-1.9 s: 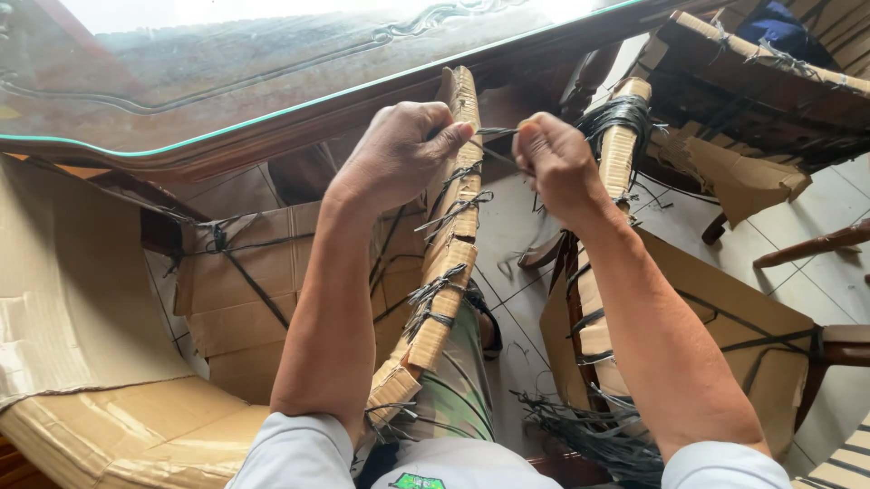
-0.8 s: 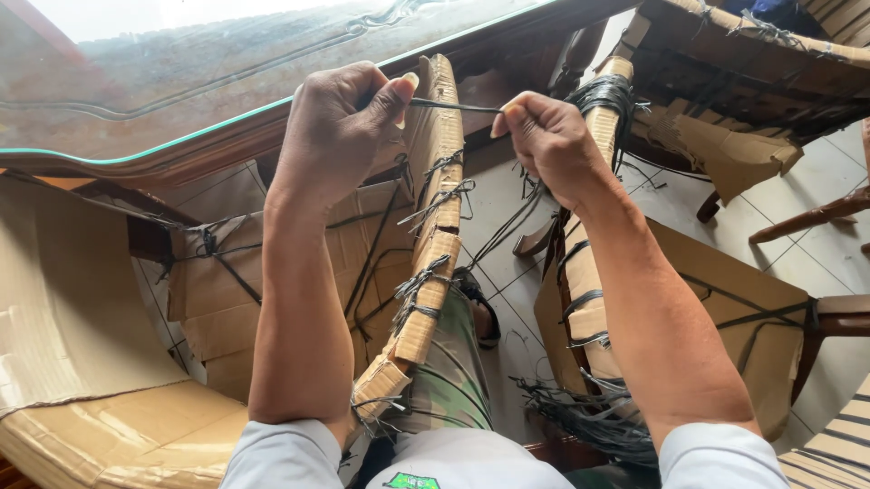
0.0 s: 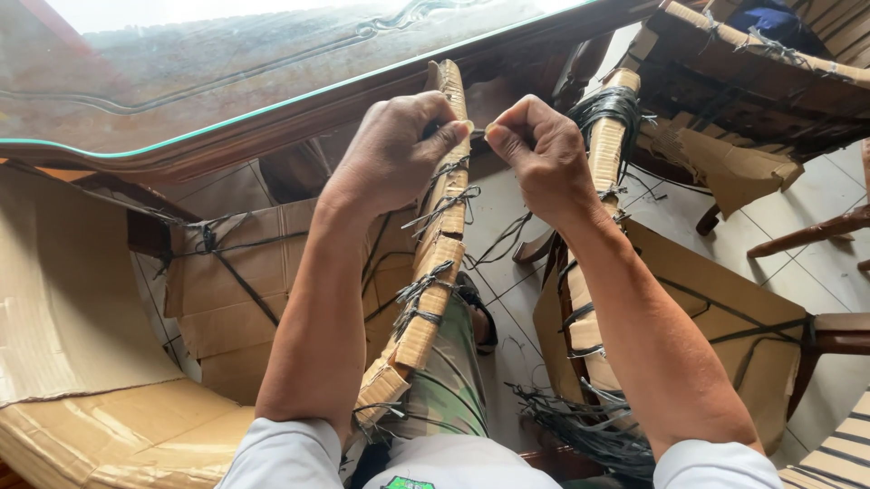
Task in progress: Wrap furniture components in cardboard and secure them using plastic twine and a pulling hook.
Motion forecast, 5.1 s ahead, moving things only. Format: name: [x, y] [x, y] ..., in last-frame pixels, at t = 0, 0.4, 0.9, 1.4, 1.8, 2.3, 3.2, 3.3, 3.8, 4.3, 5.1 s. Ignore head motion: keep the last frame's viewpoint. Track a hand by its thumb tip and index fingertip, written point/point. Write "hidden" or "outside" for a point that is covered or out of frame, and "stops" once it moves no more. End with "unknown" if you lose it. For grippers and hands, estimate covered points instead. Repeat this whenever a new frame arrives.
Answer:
length of black plastic twine: [478, 130] [496, 122] [491, 116] [491, 130] [494, 101] [428, 139] [371, 172] [377, 156] [484, 107] [485, 112] [476, 129]
left hand: [464, 129]/[456, 138] [461, 131]/[460, 149] [455, 103]/[451, 118] [458, 139]/[461, 148] [410, 102]/[420, 110] [389, 228]/[400, 227] [349, 156]/[358, 150] [346, 107]/[359, 117] [479, 116]/[487, 120] [488, 127]/[487, 141] [477, 116]/[472, 137]
right hand: [493, 134]/[498, 140] [546, 100]/[533, 149] [540, 94]/[523, 157] [520, 117]/[517, 133] [578, 83]/[574, 123] [462, 187]/[461, 195] [469, 191]/[470, 197] [481, 191]/[494, 197] [490, 108]/[494, 127] [490, 97]/[480, 102] [480, 141]/[481, 134]

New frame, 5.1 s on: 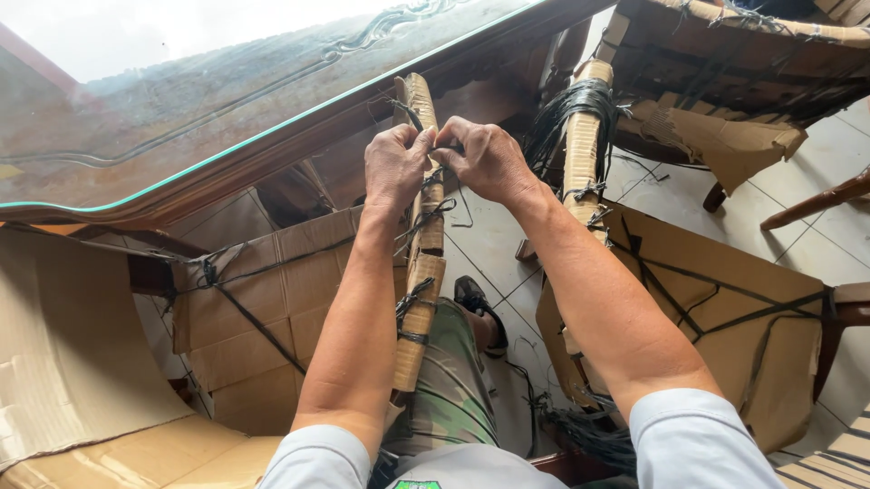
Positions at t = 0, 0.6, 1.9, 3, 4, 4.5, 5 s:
length of black plastic twine: [432, 144] [445, 130] [455, 137] [448, 144] [435, 138] [431, 159] [435, 138]
left hand: [431, 131]/[431, 151] [447, 122]/[449, 138] [438, 124]/[432, 136] [446, 120]/[447, 139] [430, 118]/[429, 132] [420, 116]/[387, 89] [437, 174]/[443, 117]
right hand: [437, 156]/[437, 148] [459, 130]/[455, 141] [478, 91]/[473, 76] [458, 117]/[455, 136] [437, 143]/[435, 126] [447, 156]/[443, 161] [447, 133]/[442, 145]

